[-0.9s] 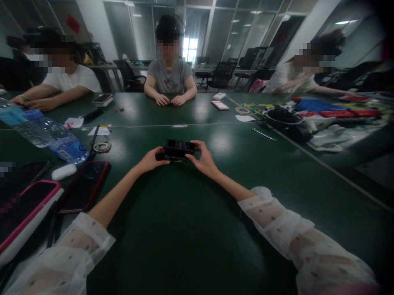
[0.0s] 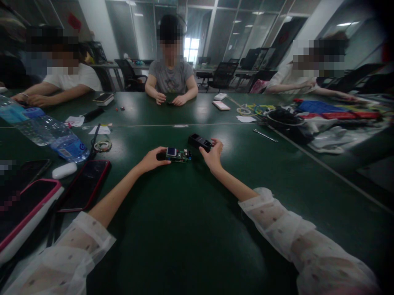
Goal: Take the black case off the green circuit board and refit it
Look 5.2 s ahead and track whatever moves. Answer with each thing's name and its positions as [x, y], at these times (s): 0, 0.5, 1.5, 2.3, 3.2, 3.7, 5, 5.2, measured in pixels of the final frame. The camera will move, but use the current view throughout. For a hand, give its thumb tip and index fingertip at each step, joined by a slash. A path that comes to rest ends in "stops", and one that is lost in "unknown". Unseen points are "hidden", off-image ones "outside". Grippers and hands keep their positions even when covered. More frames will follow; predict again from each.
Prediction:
black plastic case: [200, 143] [200, 142] [183, 145] [178, 150] stops
right hand: [201, 148]/[211, 139] [202, 148]/[208, 140] [191, 152]/[192, 139] [190, 153]/[189, 141] [185, 159]/[185, 144] [185, 160]/[183, 146] stops

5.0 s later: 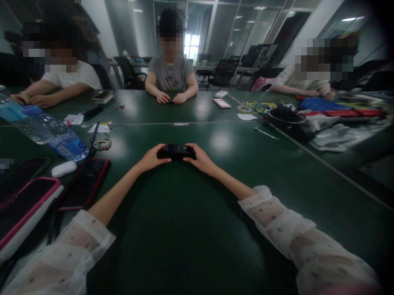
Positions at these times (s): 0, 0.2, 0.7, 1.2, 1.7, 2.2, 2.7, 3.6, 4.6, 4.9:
black plastic case: [177, 151] [177, 151] [183, 148] [199, 139] [198, 142] [198, 142] [197, 141] [194, 137] [177, 163] [173, 166]
left hand: [170, 160]/[169, 147] [169, 161]/[169, 147] [169, 160]/[169, 147] [169, 160]/[170, 148] [170, 160]/[170, 148] [169, 160]/[170, 149] [170, 160]/[170, 148] [169, 161]/[169, 149] [167, 175]/[165, 157] [167, 180]/[163, 155]
right hand: [185, 159]/[185, 146] [185, 159]/[185, 146] [186, 155]/[189, 143] [199, 146]/[207, 137] [199, 147]/[208, 139] [199, 147]/[206, 139] [199, 149]/[205, 140] [199, 146]/[205, 134] [189, 170]/[186, 154] [187, 174]/[183, 158]

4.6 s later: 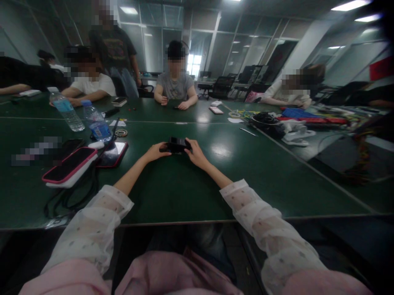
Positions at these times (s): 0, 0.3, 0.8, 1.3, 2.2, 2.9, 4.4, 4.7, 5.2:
black plastic case: [178, 145] [174, 148] [174, 149] [173, 148] [194, 140] [198, 142] [182, 146] [178, 148] [175, 150]
right hand: [186, 150]/[184, 138] [184, 153]/[182, 142] [182, 155]/[183, 143] [182, 153]/[183, 146] [196, 143]/[201, 139] [199, 145]/[208, 139] [185, 153]/[186, 141] [184, 156]/[183, 143] [184, 156]/[183, 142]

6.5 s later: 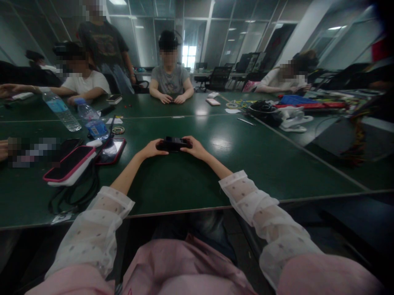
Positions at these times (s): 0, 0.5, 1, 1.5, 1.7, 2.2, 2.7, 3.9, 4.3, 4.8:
black plastic case: [177, 143] [189, 130] [194, 135] [193, 135] [188, 132] [177, 137] [173, 143] [176, 143] [181, 135] [195, 135]
right hand: [182, 150]/[182, 139] [191, 136]/[196, 128] [195, 141]/[201, 131] [194, 140]/[199, 133] [190, 138]/[194, 130] [183, 143]/[182, 130] [182, 149]/[179, 137] [181, 150]/[182, 138] [184, 141]/[187, 131] [196, 141]/[201, 132]

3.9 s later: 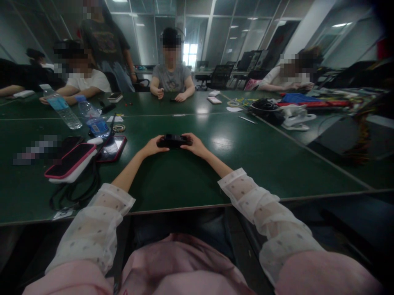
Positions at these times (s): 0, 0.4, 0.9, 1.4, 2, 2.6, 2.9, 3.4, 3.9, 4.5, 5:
black plastic case: [176, 141] [181, 133] [195, 133] [194, 133] [192, 133] [180, 135] [177, 135] [174, 141] stops
right hand: [181, 148]/[182, 136] [184, 139]/[187, 129] [197, 139]/[201, 130] [195, 138]/[201, 130] [194, 137]/[199, 129] [183, 139]/[185, 128] [181, 140]/[183, 128] [181, 146]/[181, 136] stops

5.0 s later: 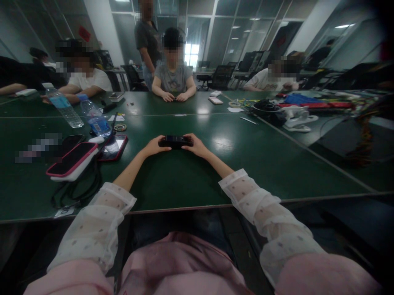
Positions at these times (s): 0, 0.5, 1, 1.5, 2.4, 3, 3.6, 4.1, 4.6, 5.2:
black plastic case: [176, 142] [184, 132] [194, 134] [193, 134] [181, 134] [175, 141] stops
left hand: [170, 150]/[168, 139] [169, 149]/[168, 140] [169, 149]/[168, 140] [169, 149]/[168, 140] [169, 149]/[167, 140] [170, 149]/[168, 137] [170, 148]/[167, 139] [172, 147]/[168, 131] [172, 145]/[168, 129] [170, 143]/[168, 134]
right hand: [183, 148]/[184, 137] [187, 138]/[191, 129] [194, 140]/[201, 131] [194, 135]/[201, 130] [184, 140]/[186, 130] [182, 148]/[181, 135] unknown

